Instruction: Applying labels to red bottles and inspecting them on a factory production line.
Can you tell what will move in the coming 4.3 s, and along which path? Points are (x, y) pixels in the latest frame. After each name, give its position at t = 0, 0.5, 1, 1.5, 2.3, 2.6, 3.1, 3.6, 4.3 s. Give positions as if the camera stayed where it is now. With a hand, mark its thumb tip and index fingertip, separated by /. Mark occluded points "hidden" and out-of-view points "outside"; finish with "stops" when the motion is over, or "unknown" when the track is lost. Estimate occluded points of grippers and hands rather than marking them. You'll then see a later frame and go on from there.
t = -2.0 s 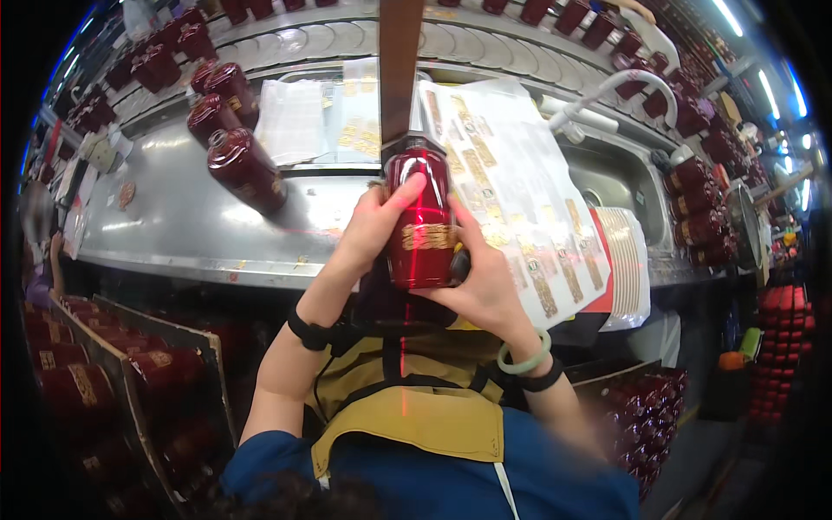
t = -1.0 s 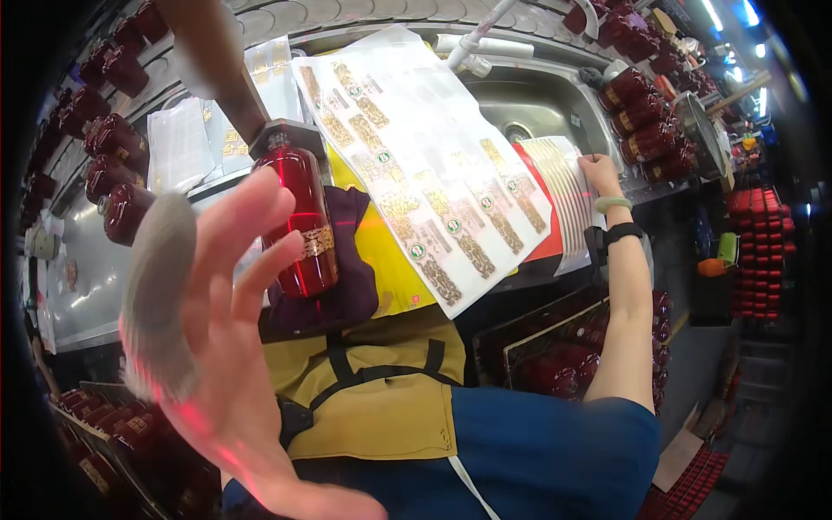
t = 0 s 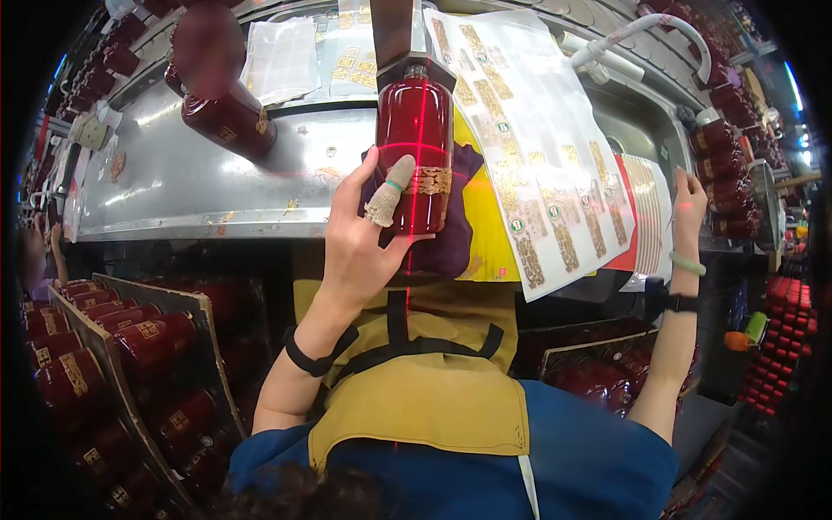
thin gold label strip: (675, 201) (447, 236) (421, 229) stops
small dark squeegee: hidden (513, 256) (485, 242) (485, 241) (483, 240) (482, 240) (493, 241) stops
left hand: (416, 226)/(414, 164) (412, 233)/(384, 155) (400, 223)/(377, 169) (399, 223)/(374, 170) (408, 242)/(405, 217) (399, 232)/(400, 212) (392, 224)/(389, 210) (395, 227)/(384, 198) (396, 224)/(377, 171)
right hand: (679, 172)/(674, 177) (466, 246)/(470, 241) (438, 234)/(449, 232) (440, 230)/(452, 233) (436, 229)/(452, 233) (436, 228)/(453, 233) (451, 230)/(460, 231) stops

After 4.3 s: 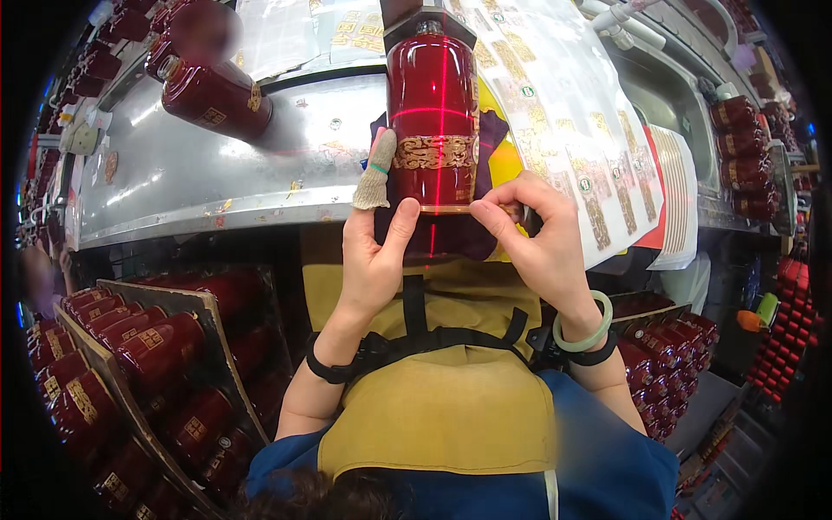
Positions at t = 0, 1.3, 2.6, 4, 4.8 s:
thin gold label strip: (445, 209) (425, 209) (452, 207) stops
left hand: (414, 203)/(389, 143) (433, 219)/(431, 198) (422, 208)/(410, 185) (423, 204)/(416, 189) (424, 203)/(417, 185)

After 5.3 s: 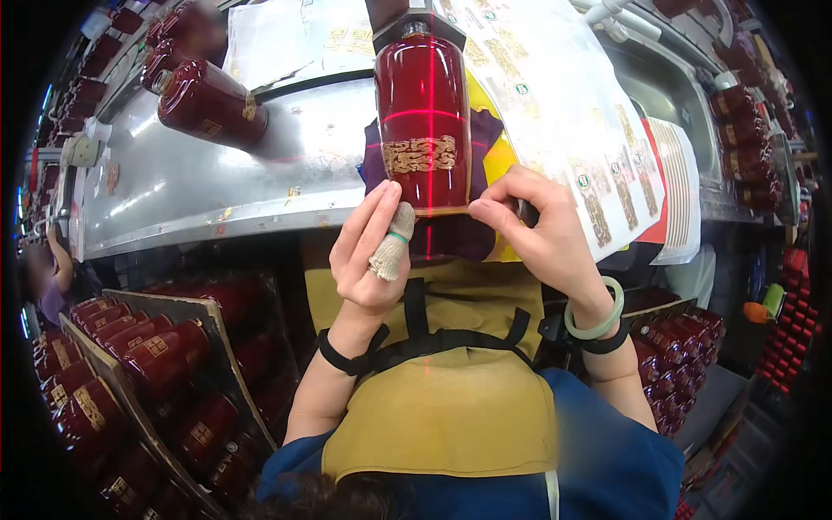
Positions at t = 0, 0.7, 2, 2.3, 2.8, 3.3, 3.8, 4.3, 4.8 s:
thin gold label strip: (441, 211) (441, 210) (440, 211) (440, 210) (445, 209) (427, 210) (433, 211) (418, 210) hidden
small dark squeegee: (525, 212) (522, 208) (514, 208) (512, 209) (527, 198) (499, 200) (503, 195) (506, 195) (458, 237)
left hand: (400, 207)/(400, 198) (410, 204)/(404, 196) (410, 205)/(404, 191) (413, 211)/(407, 190) (415, 205)/(411, 189) (393, 209)/(386, 185) (399, 212)/(393, 191) (433, 219)/(407, 191) (417, 202)/(426, 148)
right hand: (473, 208)/(485, 206) (471, 206)/(483, 204) (463, 207)/(476, 201) (459, 206)/(473, 204) (481, 187)/(495, 187) (449, 196)/(466, 192) (450, 204)/(463, 198) (461, 199)/(465, 187) (460, 209)/(456, 195)

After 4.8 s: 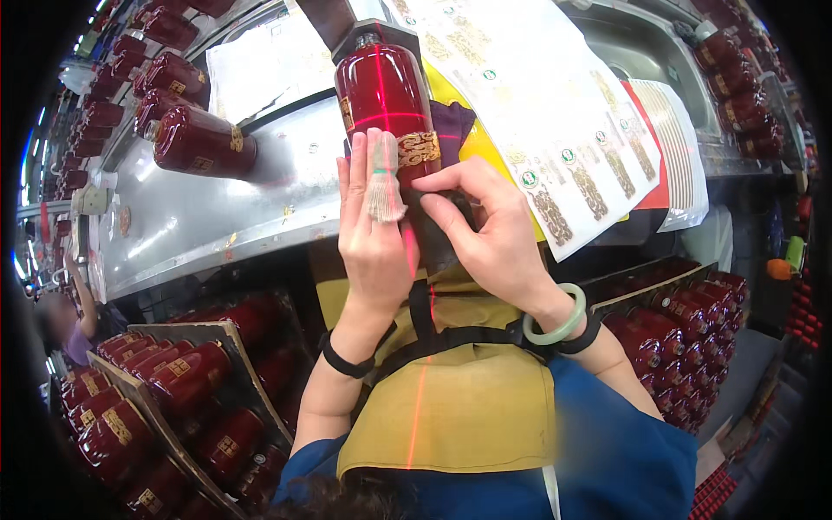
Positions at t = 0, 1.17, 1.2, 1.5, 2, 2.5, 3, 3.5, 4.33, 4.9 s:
red bottle with gold labels: (387, 122) (378, 127) (378, 128) (381, 126) (383, 133) (561, 142) (755, 150) stops
red bottle with gold labels: (205, 143) (205, 143) (205, 143) (205, 143) (205, 143) (205, 143) (205, 143) (205, 143) (214, 157) (410, 149)
small dark squeegee: (439, 230) (451, 221) (455, 221) (445, 232) hidden hidden hidden hidden hidden (449, 109)
left hand: (399, 203)/(391, 150) (401, 209)/(372, 159) (398, 208)/(369, 160) (377, 215)/(352, 180) (383, 92)/(383, 91) (597, 219)/(579, 109) (417, 114)/(403, 60) (375, 125)/(369, 84) (230, 138)/(198, 153) (382, 108)/(408, 115)
right hand: (437, 203)/(432, 190) (454, 192)/(455, 182) (456, 190)/(457, 180) (449, 202)/(451, 191) (481, 109)/(469, 105) (652, 141)/(647, 126) (774, 144)/(773, 148) (778, 125)/(786, 127) outside (417, 244)/(440, 100)

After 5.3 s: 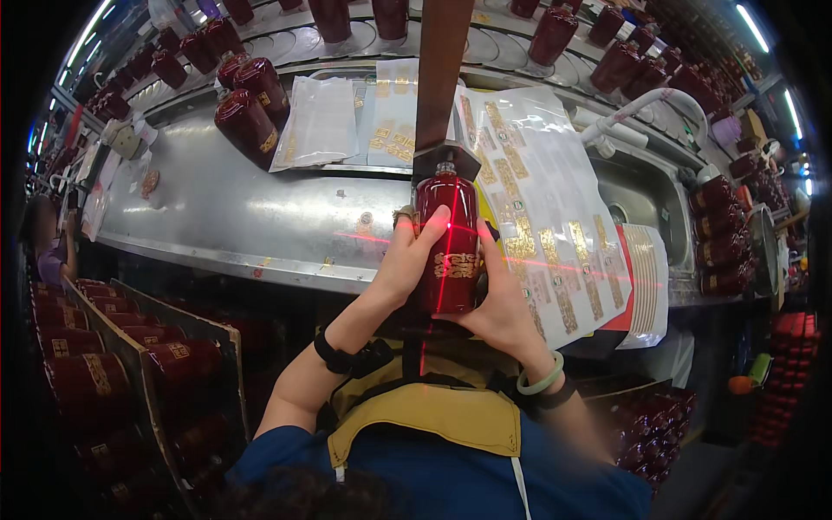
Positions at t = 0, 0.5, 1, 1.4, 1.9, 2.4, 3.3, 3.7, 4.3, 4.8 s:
red bottle with gold labels: (447, 242) (437, 235) (432, 226) (433, 228) (441, 229) (442, 227) hidden hidden (442, 228) (442, 227)
thin gold label strip: hidden hidden hidden (656, 273) (670, 273) (521, 288) (443, 294) stops
small dark squeegee: (491, 233) (493, 231) hidden hidden hidden (562, 310) (496, 306) stops
left hand: (440, 207)/(440, 219) (448, 219)/(428, 185) (447, 257)/(413, 195) (446, 255)/(424, 204) (446, 311)/(405, 222) (434, 291)/(412, 229) unknown
right hand: (434, 315)/(480, 221) (443, 308)/(482, 216) (655, 244)/(662, 251) (663, 248)/(662, 256) (680, 240)/(676, 246) (531, 295)/(533, 292) (459, 295)/(466, 298) stops

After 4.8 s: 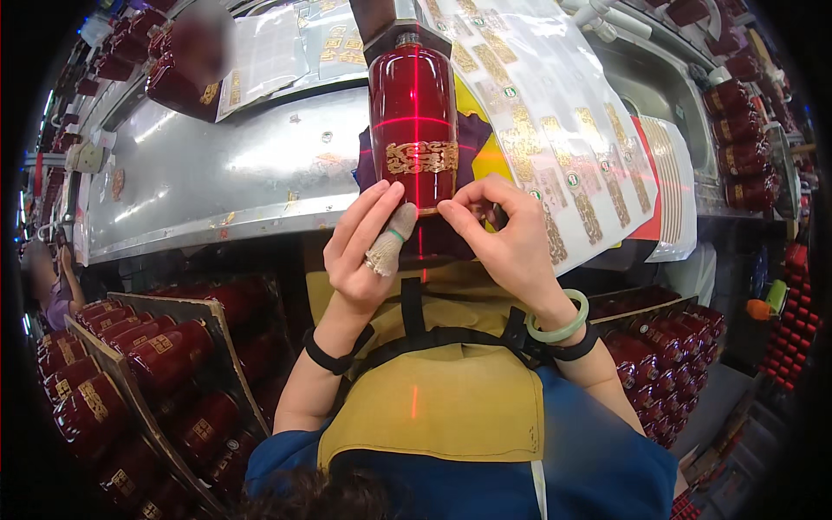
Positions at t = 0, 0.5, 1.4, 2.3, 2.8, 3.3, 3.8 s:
small dark squeegee: (497, 216) (511, 211) (516, 206) (521, 221) (524, 215) stops
left hand: (408, 210)/(407, 202) (395, 209)/(390, 201) (407, 209)/(396, 192) (396, 210)/(383, 191) (393, 209)/(383, 187) (406, 217)/(380, 192) (396, 203)/(369, 150)
right hand: (446, 209)/(459, 210) (466, 209)/(471, 207) (468, 205)/(480, 203) (462, 220)/(476, 215) (470, 212)/(483, 211) (469, 208)/(482, 207) (468, 217)/(482, 216)

